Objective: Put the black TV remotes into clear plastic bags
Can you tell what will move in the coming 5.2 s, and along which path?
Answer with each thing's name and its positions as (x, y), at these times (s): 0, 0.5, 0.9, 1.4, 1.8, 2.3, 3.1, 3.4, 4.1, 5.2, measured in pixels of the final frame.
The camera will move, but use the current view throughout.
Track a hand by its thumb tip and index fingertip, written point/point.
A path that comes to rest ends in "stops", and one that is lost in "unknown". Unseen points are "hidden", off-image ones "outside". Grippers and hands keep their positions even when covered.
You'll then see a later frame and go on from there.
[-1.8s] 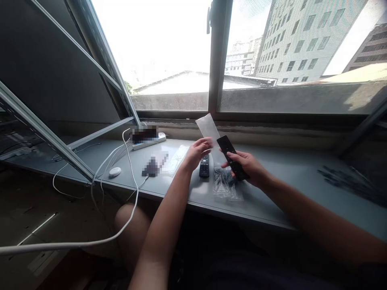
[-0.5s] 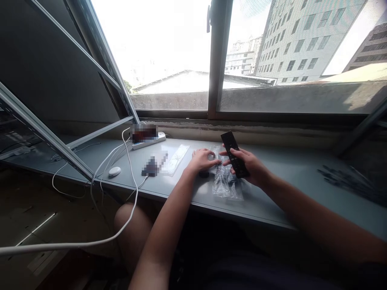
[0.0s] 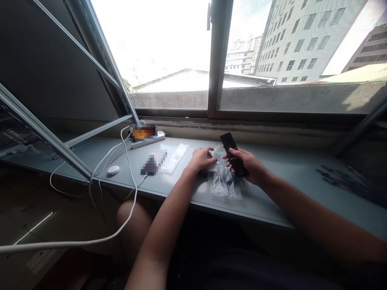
black TV remote: (233, 155) (234, 155) (240, 152) (247, 148) (239, 154) (241, 150) (232, 158) (232, 157) (231, 157) (220, 150)
clear plastic bag: (209, 161) (202, 140) (197, 131) (200, 131) (215, 146) (213, 136) (190, 136) (194, 138) (197, 140) (192, 130)
left hand: (217, 159)/(216, 152) (203, 142)/(202, 137) (192, 140)/(195, 138) (193, 142)/(196, 140) (207, 148)/(211, 148) (217, 144)/(216, 152) (202, 133)/(206, 138) (205, 134)/(210, 138) (211, 137)/(212, 143) (213, 137)/(211, 140)
right hand: (229, 150)/(227, 151) (229, 149)/(225, 149) (238, 144)/(230, 145) (246, 139)/(241, 141) (233, 144)/(231, 144) (239, 141)/(232, 143) (232, 147)/(222, 152) (231, 149)/(225, 154) (229, 150)/(223, 155) (225, 150)/(223, 152)

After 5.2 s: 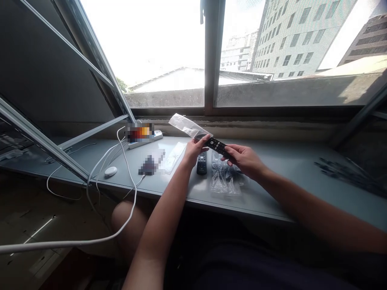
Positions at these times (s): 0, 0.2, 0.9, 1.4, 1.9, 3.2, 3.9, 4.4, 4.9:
black TV remote: (218, 147) (220, 145) (218, 144) (216, 144) (216, 142) (214, 144) (208, 147) (208, 142) (208, 147)
clear plastic bag: (189, 127) (188, 131) (190, 135) (196, 138) (202, 136) (201, 139) (198, 138) (198, 131) (194, 136)
left hand: (210, 134)/(209, 137) (206, 131)/(208, 141) (206, 131)/(204, 147) (218, 138)/(212, 153) (205, 130)/(206, 146) (204, 131)/(206, 131) (209, 133)/(208, 135) (220, 142)/(219, 140) (197, 127)/(200, 128)
right hand: (223, 147)/(220, 149) (224, 145)/(222, 147) (226, 144)/(224, 151) (224, 145)/(223, 150) (225, 145)/(225, 147) (225, 144)/(226, 147) (217, 154)/(218, 155) (217, 153)/(219, 151) (216, 156)/(218, 155)

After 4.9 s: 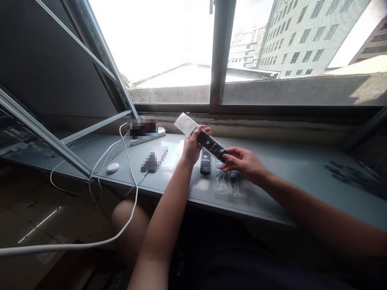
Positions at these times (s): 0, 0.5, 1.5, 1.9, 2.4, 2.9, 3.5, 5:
black TV remote: (212, 146) (209, 142) (203, 130) (202, 136) (202, 133) (207, 134) (211, 140) (204, 144)
clear plastic bag: (198, 134) (202, 135) (207, 135) (207, 139) (208, 140) (211, 139) (214, 147) (206, 146)
left hand: (202, 125)/(204, 126) (211, 130)/(210, 133) (226, 142)/(224, 134) (209, 131)/(212, 133) (216, 136)/(220, 136) (223, 141)/(228, 137) (220, 137)/(223, 139) (206, 133)/(206, 134)
right hand: (221, 155)/(223, 154) (220, 160)/(218, 146) (223, 152)/(224, 153) (228, 147)/(226, 151) (228, 149)/(219, 142) (225, 152)/(215, 152) (223, 156)/(215, 156) (225, 159)/(222, 149)

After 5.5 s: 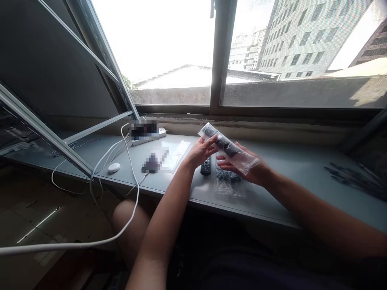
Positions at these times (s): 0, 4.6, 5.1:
black TV remote: (221, 142) (260, 170) (260, 170)
clear plastic bag: (227, 148) (258, 181) (258, 181)
left hand: (217, 136)/(216, 134) (194, 144)/(193, 142) (184, 148)/(184, 147)

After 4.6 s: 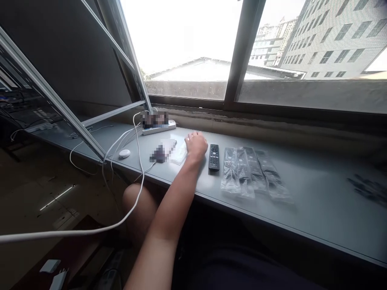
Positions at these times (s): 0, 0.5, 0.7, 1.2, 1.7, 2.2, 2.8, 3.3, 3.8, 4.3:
clear plastic bag: (180, 151) (181, 148) (182, 148) (185, 150) (183, 148) (221, 132) (224, 135) (221, 138) stops
left hand: (203, 138)/(202, 137) (192, 141)/(192, 141) (192, 142)/(194, 140) (194, 144)/(194, 140) (194, 145)/(194, 142) (215, 125)/(220, 124) (208, 121)/(219, 124) (202, 119)/(216, 121) (210, 122)/(212, 123) (228, 131)/(232, 135)

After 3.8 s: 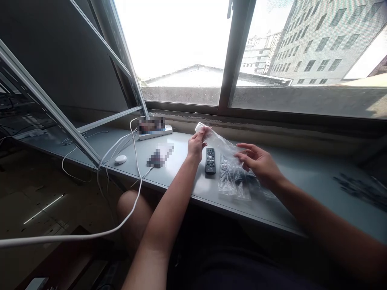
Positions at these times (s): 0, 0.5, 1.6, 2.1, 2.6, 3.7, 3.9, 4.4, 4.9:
clear plastic bag: (218, 141) (216, 141) (214, 138) (210, 136) (201, 135) (218, 142) (220, 143) (219, 143) (216, 142)
left hand: (206, 126)/(208, 128) (223, 135)/(228, 139) (222, 137)/(222, 138) (224, 137)/(223, 139) (216, 133)/(214, 135) (217, 131)/(222, 136) (214, 131)/(222, 136) (200, 130)/(211, 132) (210, 129)/(218, 133)
right hand: (235, 154)/(235, 147) (237, 151)/(238, 147) (233, 158)/(229, 153) (232, 158)/(229, 147) (234, 157)/(232, 144) (230, 162)/(225, 150) (229, 165)/(224, 153) (231, 162)/(224, 156) (230, 162)/(224, 152)

